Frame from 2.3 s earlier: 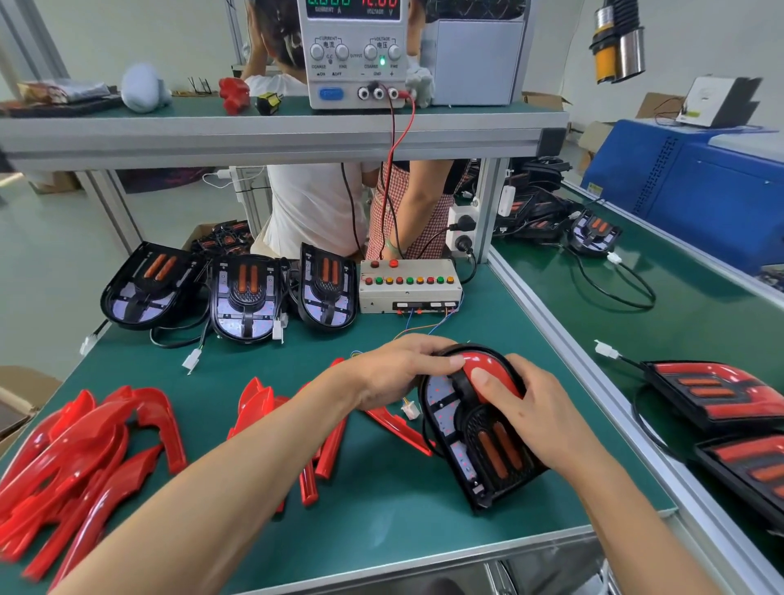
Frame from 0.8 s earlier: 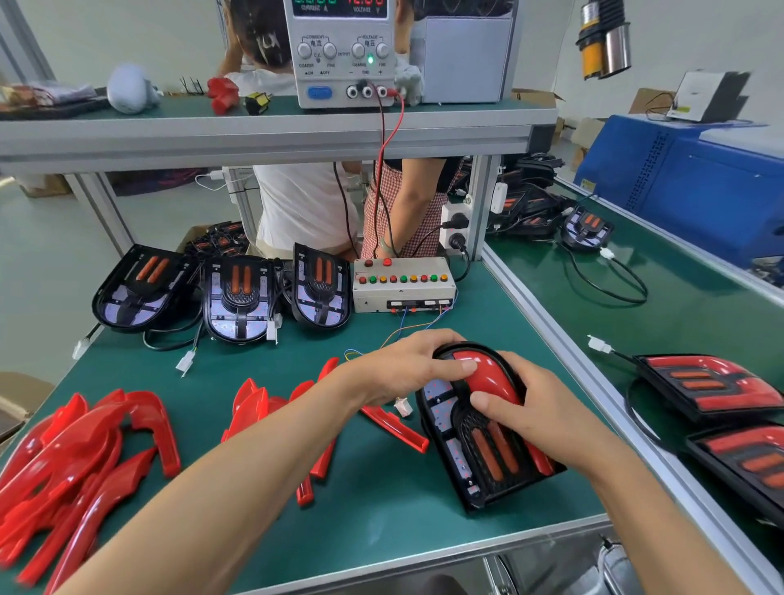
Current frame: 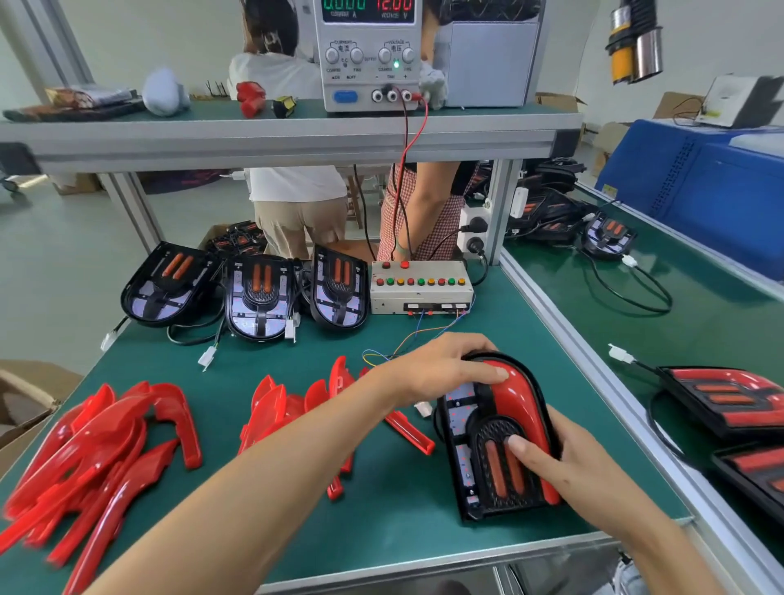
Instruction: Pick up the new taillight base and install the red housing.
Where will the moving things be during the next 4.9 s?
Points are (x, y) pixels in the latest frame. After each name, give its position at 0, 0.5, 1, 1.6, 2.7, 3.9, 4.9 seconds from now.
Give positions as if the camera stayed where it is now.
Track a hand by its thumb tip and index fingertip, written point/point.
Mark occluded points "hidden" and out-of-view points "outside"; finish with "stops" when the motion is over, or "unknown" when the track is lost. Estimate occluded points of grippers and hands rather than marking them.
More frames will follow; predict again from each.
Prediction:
black taillight base with cable: (495, 439) (507, 430) (508, 427) (506, 431) (486, 438) (484, 439) (481, 399)
curved red housing piece: (524, 407) (529, 398) (530, 396) (529, 397) (514, 408) (512, 409) (509, 373)
curved red housing piece: (179, 413) (179, 413) (144, 416) (196, 377) (455, 406) (450, 418) (441, 388)
left hand: (504, 371)/(499, 367) (235, 339)/(248, 349) (192, 423)/(164, 443) (206, 387)/(196, 399) (460, 418)/(441, 428) (460, 432)/(428, 428) (451, 394)/(457, 401)
right hand: (507, 433)/(502, 414) (510, 422)/(500, 426) (524, 427)/(517, 422) (507, 423)/(501, 428) (490, 427)/(485, 430) (490, 424)/(483, 419) (546, 447)/(545, 444)

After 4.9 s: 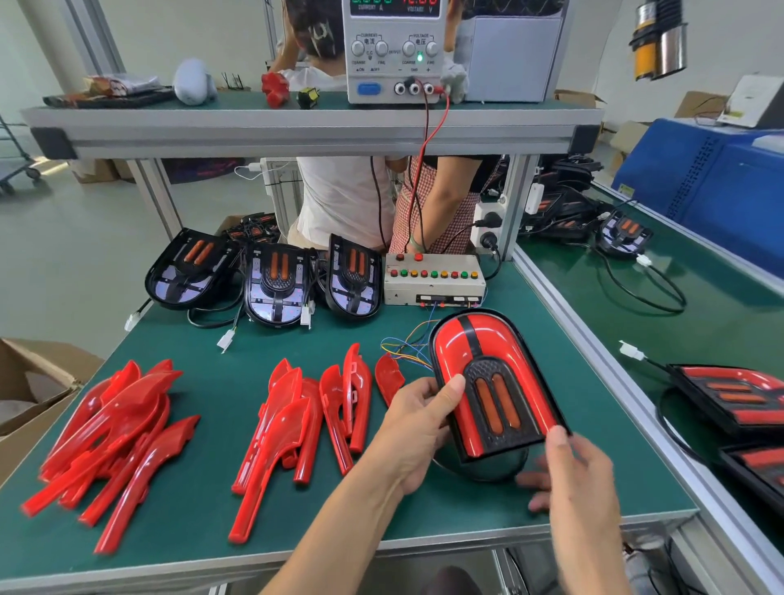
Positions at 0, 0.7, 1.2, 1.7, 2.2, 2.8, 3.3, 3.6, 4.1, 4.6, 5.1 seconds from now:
black taillight base with cable: (492, 386) (499, 384) (488, 384) (489, 387) (477, 386) (472, 389) (483, 408) (483, 408) (481, 408) (484, 405) (552, 395)
curved red housing piece: (521, 362) (524, 358) (513, 357) (513, 360) (500, 358) (495, 361) (510, 388) (510, 389) (504, 371) (508, 370) (572, 375)
curved red housing piece: (454, 373) (460, 371) (446, 373) (447, 375) (436, 379) (435, 383) (451, 398) (454, 398) (447, 387) (449, 385) (530, 375)
left hand: (464, 379)/(468, 388) (472, 387)/(467, 388) (431, 337)/(463, 352) (433, 341)/(468, 362) (447, 341)/(454, 349) (445, 345)/(449, 348) (444, 351)/(442, 346) (452, 354)/(459, 347) (466, 382)/(459, 364) (465, 379)/(460, 361) (439, 374)/(446, 382)
right hand: (555, 433)/(553, 432) (470, 438)/(464, 446) (457, 442)/(456, 458) (456, 450)/(452, 459) (449, 443)/(450, 458) (447, 453)/(453, 485) (453, 336)/(468, 317) (447, 344)/(458, 339) (453, 366)/(469, 325) (467, 364)/(492, 314) (577, 410)/(559, 409)

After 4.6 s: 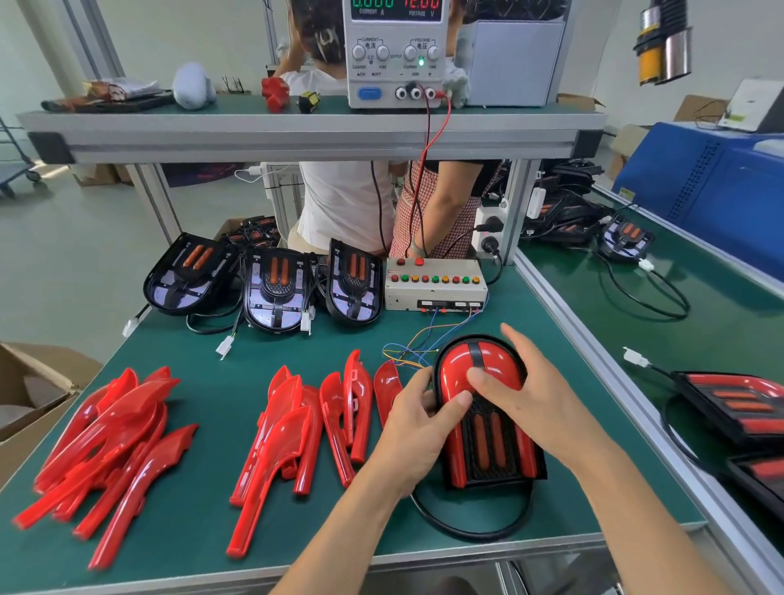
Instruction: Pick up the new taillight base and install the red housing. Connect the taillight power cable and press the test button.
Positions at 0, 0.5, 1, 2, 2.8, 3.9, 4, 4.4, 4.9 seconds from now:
black taillight base with cable: (488, 415) (556, 404) (542, 413) (514, 444) stops
curved red housing piece: (512, 379) (577, 383) (563, 390) (528, 410) (539, 414) stops
curved red housing piece: (452, 394) (534, 384) (510, 394) (478, 434) stops
white test connector with colored wires: hidden (451, 394) hidden hidden (450, 386) (479, 342) (480, 343) (480, 350) (481, 351)
left hand: (468, 388)/(463, 369) (441, 382)/(449, 390) (463, 390)/(476, 364) (515, 356)/(510, 344) (445, 366)/(457, 349) (472, 345)/(482, 334) (473, 346)/(477, 322) (482, 358)/(474, 349) (479, 356)/(474, 348)
right hand: (471, 373)/(495, 321) (582, 419)/(564, 418) (566, 421)/(553, 427) (539, 411)/(550, 414) (508, 352)/(507, 366) (500, 351)/(494, 348) (502, 352)/(496, 349) (498, 356)/(493, 352) (498, 359)/(490, 356)

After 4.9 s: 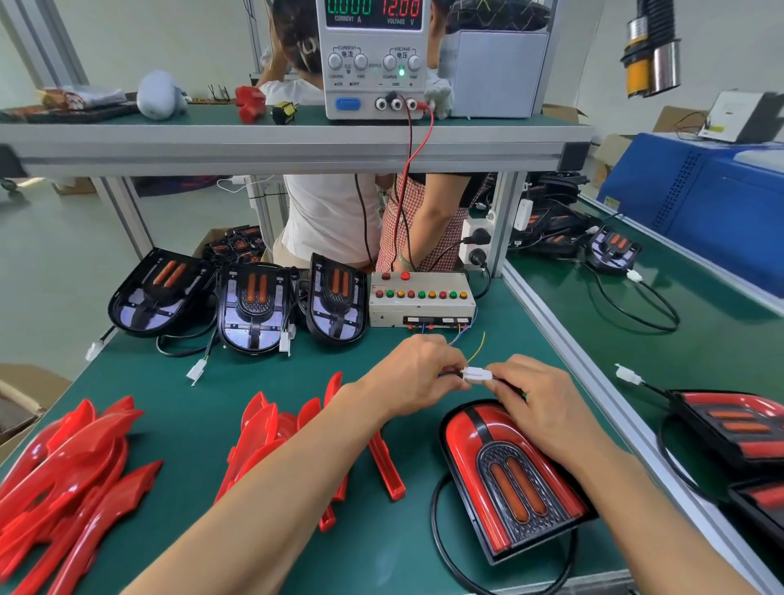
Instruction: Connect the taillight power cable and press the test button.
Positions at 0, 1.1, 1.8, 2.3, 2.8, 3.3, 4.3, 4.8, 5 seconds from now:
black taillight base with cable: (511, 476) (509, 478) (508, 481) (511, 473) (497, 423) stops
curved red housing piece: (530, 443) (532, 446) (537, 452) (539, 444) (532, 399) stops
curved red housing piece: (467, 462) (466, 463) (468, 461) (471, 454) (465, 399) stops
white test connector with colored wires: (469, 374) (483, 390) (483, 390) (483, 390) hidden hidden hidden hidden hidden
left hand: (467, 380)/(462, 371) (433, 341)/(411, 363) (387, 320)/(382, 295) (380, 320)/(381, 289) (377, 324)/(379, 295) (381, 324)/(389, 288) (389, 321)/(395, 291) stops
right hand: (487, 384)/(479, 379) (555, 437)/(551, 478) (549, 485)/(544, 501) (556, 476)/(540, 482) (543, 440)/(525, 437) stops

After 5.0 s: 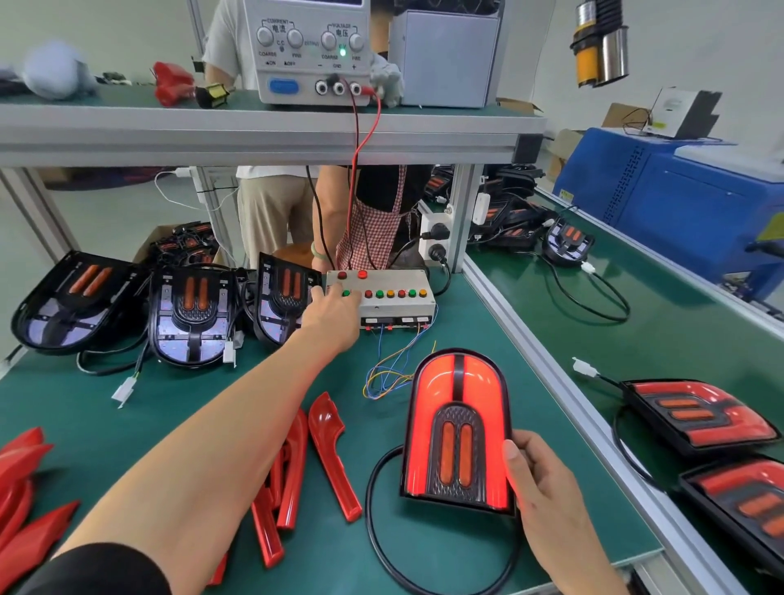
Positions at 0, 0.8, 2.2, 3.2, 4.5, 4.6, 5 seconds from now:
black taillight base with cable: (457, 429) (458, 431) (458, 469) (454, 475) stops
curved red housing piece: (491, 404) (492, 405) (484, 438) (478, 445) stops
curved red housing piece: (424, 406) (426, 405) (417, 449) (411, 458) stops
white test connector with colored wires: hidden hidden hidden (457, 374) (449, 385) (450, 384) (437, 372)
left hand: (344, 319)/(351, 294) (388, 322)/(410, 289) (421, 369)/(431, 366) (435, 358)/(436, 360) (447, 384)/(442, 378) (448, 380)/(445, 373) (437, 371)/(426, 364)
right hand: (504, 449)/(486, 444) (503, 448)/(486, 445) (498, 459)/(485, 470) (468, 397)/(487, 357) (442, 393)/(467, 401) (443, 391)/(471, 402) (457, 395)/(477, 403)

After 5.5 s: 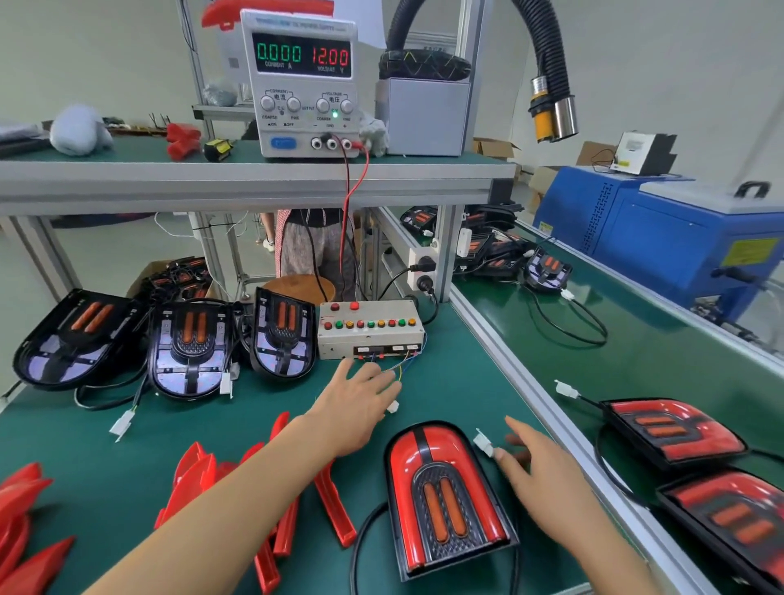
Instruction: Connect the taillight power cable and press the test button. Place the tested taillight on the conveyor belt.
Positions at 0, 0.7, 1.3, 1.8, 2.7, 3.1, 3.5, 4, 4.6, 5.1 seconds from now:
black taillight base with cable: (446, 497) (447, 492) (482, 505) (534, 545) (709, 373) (689, 395) (685, 409) (678, 405) hidden hidden
curved red housing piece: (469, 466) (471, 468) (527, 498) (589, 540) (748, 383) (722, 400) (715, 412) (700, 404) hidden hidden
curved red housing piece: (404, 480) (408, 473) (463, 453) (509, 487) (691, 352) (671, 374) (666, 389) (664, 386) hidden hidden
white test connector with colored wires: (392, 406) (413, 415) stops
left hand: (377, 410)/(393, 382) (414, 472)/(385, 477) (462, 463)/(463, 411) (510, 491)/(494, 495) (509, 451)/(536, 442) (481, 518)/(513, 504) (433, 518)/(476, 507) unknown
right hand: (493, 447)/(505, 411) (501, 450)/(480, 456) (509, 436)/(486, 454) (576, 469)/(537, 467) (771, 346)/(745, 357) (732, 369)/(731, 382) (731, 399)/(753, 420) unknown

